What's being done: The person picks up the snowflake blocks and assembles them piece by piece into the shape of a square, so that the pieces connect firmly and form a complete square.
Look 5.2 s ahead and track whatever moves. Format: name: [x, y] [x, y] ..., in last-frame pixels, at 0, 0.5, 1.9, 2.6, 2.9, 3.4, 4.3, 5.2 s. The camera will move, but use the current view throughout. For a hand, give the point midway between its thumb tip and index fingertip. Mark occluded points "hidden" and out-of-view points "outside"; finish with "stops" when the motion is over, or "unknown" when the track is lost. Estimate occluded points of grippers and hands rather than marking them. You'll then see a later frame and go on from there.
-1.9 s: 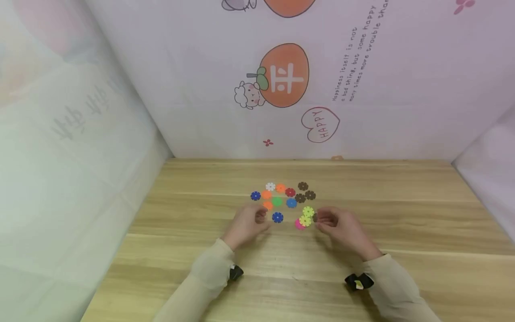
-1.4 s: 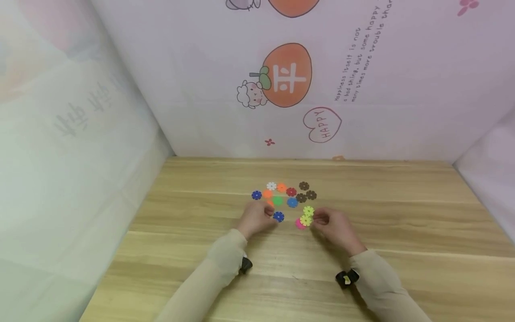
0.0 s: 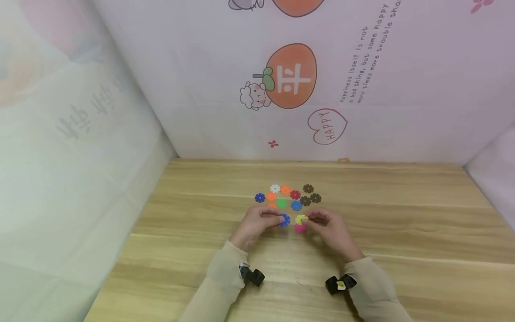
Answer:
yellow snowflake block: [301, 219] [293, 219] [293, 216] [290, 220] [289, 221] [292, 219] stops
right hand: [308, 221] [300, 219] [301, 217] [298, 221] [297, 223] [300, 220] [299, 221] [303, 217]

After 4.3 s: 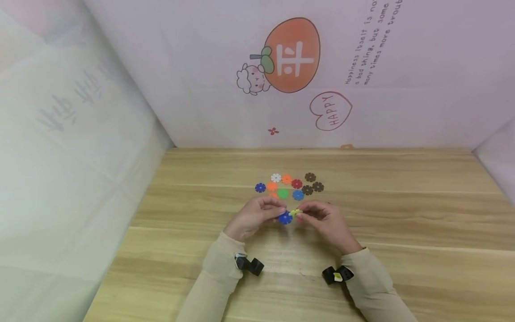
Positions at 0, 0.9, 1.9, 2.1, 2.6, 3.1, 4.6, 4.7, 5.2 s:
dark blue snowflake block: [285, 217] [286, 213] [287, 217] [288, 218] [288, 221] [284, 215] [286, 223] [287, 223] [288, 227]
yellow snowflake block: [295, 212] [297, 210] [294, 213] [295, 213] [294, 212] [285, 205] [288, 210] [289, 211] [293, 215]
pink snowflake block: [301, 218] [301, 218] [301, 218] [301, 218] [301, 218] [301, 218] [305, 206] [304, 205] [299, 207]
right hand: [302, 214] [306, 210] [301, 215] [302, 215] [303, 210] [312, 219] [308, 204] [307, 204] [303, 204]

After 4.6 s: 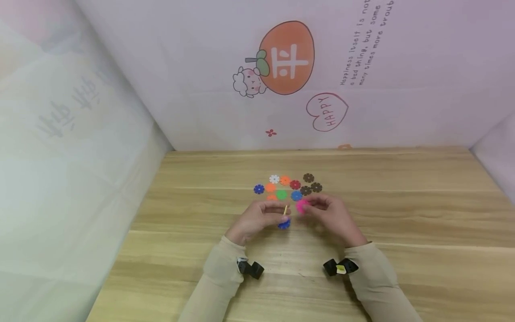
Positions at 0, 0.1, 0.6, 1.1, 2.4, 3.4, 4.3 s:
dark blue snowflake block: [284, 224] [285, 224] [286, 228] [284, 230] [283, 245] stops
yellow snowflake block: [286, 211] [287, 211] [290, 215] [289, 217] [289, 222] [288, 222] [290, 229]
pink snowflake block: [303, 207] [301, 206] [297, 207] [291, 210] [288, 215] [287, 215] [291, 218]
left hand: [294, 211] [294, 211] [297, 215] [297, 219] [297, 224] [296, 225] [288, 245]
right hand: [305, 205] [304, 205] [301, 205] [296, 206] [291, 215] [290, 215] [294, 217]

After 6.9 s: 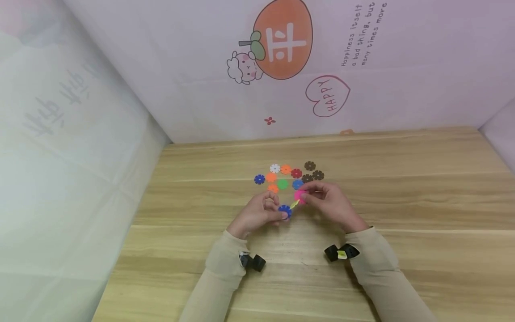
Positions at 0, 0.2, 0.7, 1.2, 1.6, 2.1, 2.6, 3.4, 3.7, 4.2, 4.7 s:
dark blue snowflake block: [285, 212] [284, 211] [285, 210] [285, 211] [291, 217] [284, 225] [283, 224] [283, 224] [284, 225] [284, 228] [284, 231]
yellow snowflake block: [295, 204] [295, 204] [295, 203] [294, 205] [294, 209] [286, 216] [284, 215] [284, 215] [285, 215] [285, 218] [286, 221]
pink snowflake block: [300, 197] [300, 197] [301, 196] [298, 199] [296, 200] [289, 205] [285, 206] [285, 206] [286, 205] [287, 208] [288, 210]
yellow snowflake block: hidden hidden hidden hidden hidden hidden [315, 200] [314, 199] [310, 202] [300, 195] [292, 198]
right hand: [305, 195] [305, 195] [306, 195] [303, 197] [301, 197] [293, 205] [319, 193] [319, 199] [315, 202] [304, 195] [297, 197]

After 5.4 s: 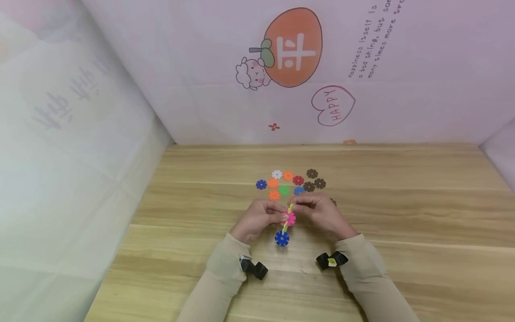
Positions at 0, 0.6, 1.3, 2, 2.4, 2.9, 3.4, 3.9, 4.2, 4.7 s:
brown snowflake block: [332, 202] [332, 202] [331, 203] [329, 203] [328, 204] [314, 198] [295, 199] [289, 202] [287, 204] [289, 209]
right hand: [295, 207] [294, 212] [307, 202] [336, 202] [332, 204] [319, 195] [301, 197] [294, 201] [293, 203] [293, 205]

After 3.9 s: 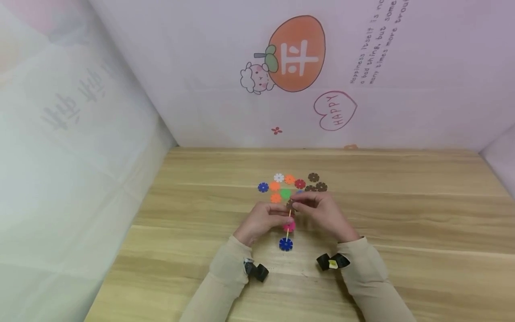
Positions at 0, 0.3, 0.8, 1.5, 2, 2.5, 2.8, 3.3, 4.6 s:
dark blue snowflake block: [286, 244] [284, 243] [286, 249] [288, 253] [288, 253] [287, 251] [287, 250] [287, 249] [290, 262]
yellow snowflake block: [287, 235] [286, 235] [288, 240] [289, 243] [289, 243] [287, 240] [288, 240] [287, 239] [290, 249]
yellow snowflake block: [290, 215] [289, 215] [291, 219] [290, 222] [289, 221] [287, 220] [287, 220] [287, 219] [291, 225]
brown snowflake block: [321, 187] [321, 187] [321, 187] [321, 187] [321, 187] [321, 186] [322, 189] [316, 204] [300, 217]
right hand: [296, 203] [295, 206] [295, 207] [309, 202] [338, 193] [327, 185] [325, 188] [321, 203] [307, 219]

